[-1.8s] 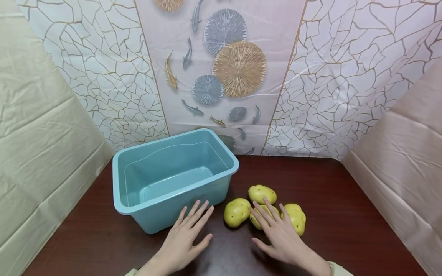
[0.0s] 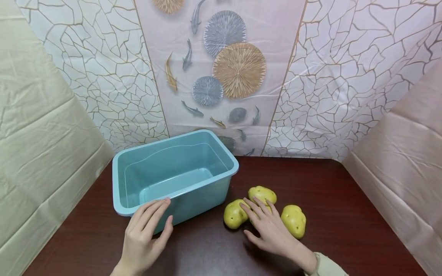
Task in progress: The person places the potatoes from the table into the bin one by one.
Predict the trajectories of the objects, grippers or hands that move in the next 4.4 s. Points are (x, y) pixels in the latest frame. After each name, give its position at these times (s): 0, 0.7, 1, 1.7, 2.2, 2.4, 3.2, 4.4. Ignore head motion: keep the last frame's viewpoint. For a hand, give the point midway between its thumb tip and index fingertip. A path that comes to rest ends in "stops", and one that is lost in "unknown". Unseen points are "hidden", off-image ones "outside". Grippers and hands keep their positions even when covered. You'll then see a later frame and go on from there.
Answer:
left hand: (176, 209) (158, 206) (154, 204) (151, 201) (151, 197) stops

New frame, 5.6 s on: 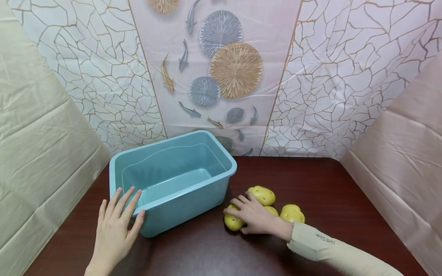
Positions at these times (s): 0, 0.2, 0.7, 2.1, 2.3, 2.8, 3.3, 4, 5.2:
yellow potato: (235, 216) (236, 216) (237, 213) (238, 206) (238, 205) (236, 199) (233, 192) (226, 179) (214, 167)
right hand: (236, 220) (237, 220) (237, 216) (238, 210) (238, 208) (238, 202) (233, 195) (226, 184) (214, 172)

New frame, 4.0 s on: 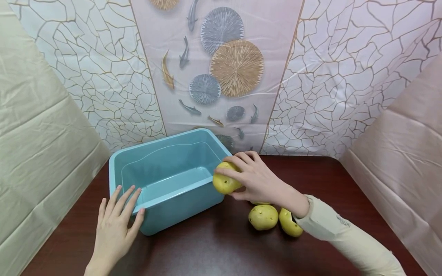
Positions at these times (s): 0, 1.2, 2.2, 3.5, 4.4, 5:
yellow potato: (227, 178) (215, 166) (202, 156) (197, 147) (200, 154) (201, 157)
right hand: (227, 183) (215, 170) (203, 162) (198, 152) (200, 157) (203, 159)

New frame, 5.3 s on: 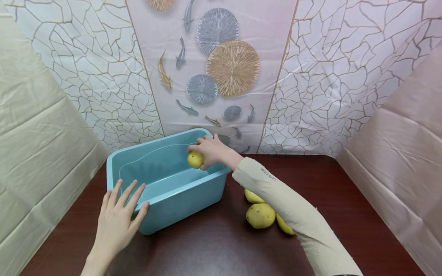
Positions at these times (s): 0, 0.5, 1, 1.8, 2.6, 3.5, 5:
yellow potato: (196, 158) (194, 162) (193, 165) (166, 189) stops
right hand: (199, 160) (196, 164) (196, 167) (200, 160) (204, 159) (210, 159) (226, 156)

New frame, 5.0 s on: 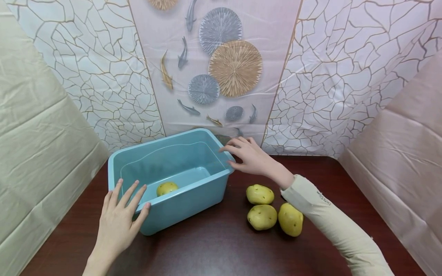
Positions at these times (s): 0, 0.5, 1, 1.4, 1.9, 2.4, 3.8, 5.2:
right hand: (228, 156) (233, 154) (238, 153) (240, 153) (240, 153) (236, 156) (233, 158) (229, 157)

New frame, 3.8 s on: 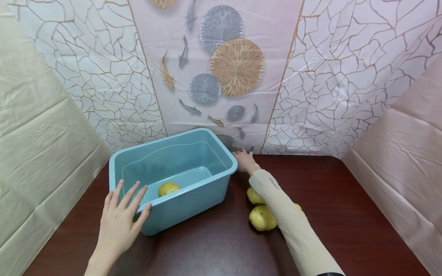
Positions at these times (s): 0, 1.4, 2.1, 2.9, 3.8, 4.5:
right hand: (235, 157) (231, 157) (234, 161) (243, 166) (239, 166) (238, 170)

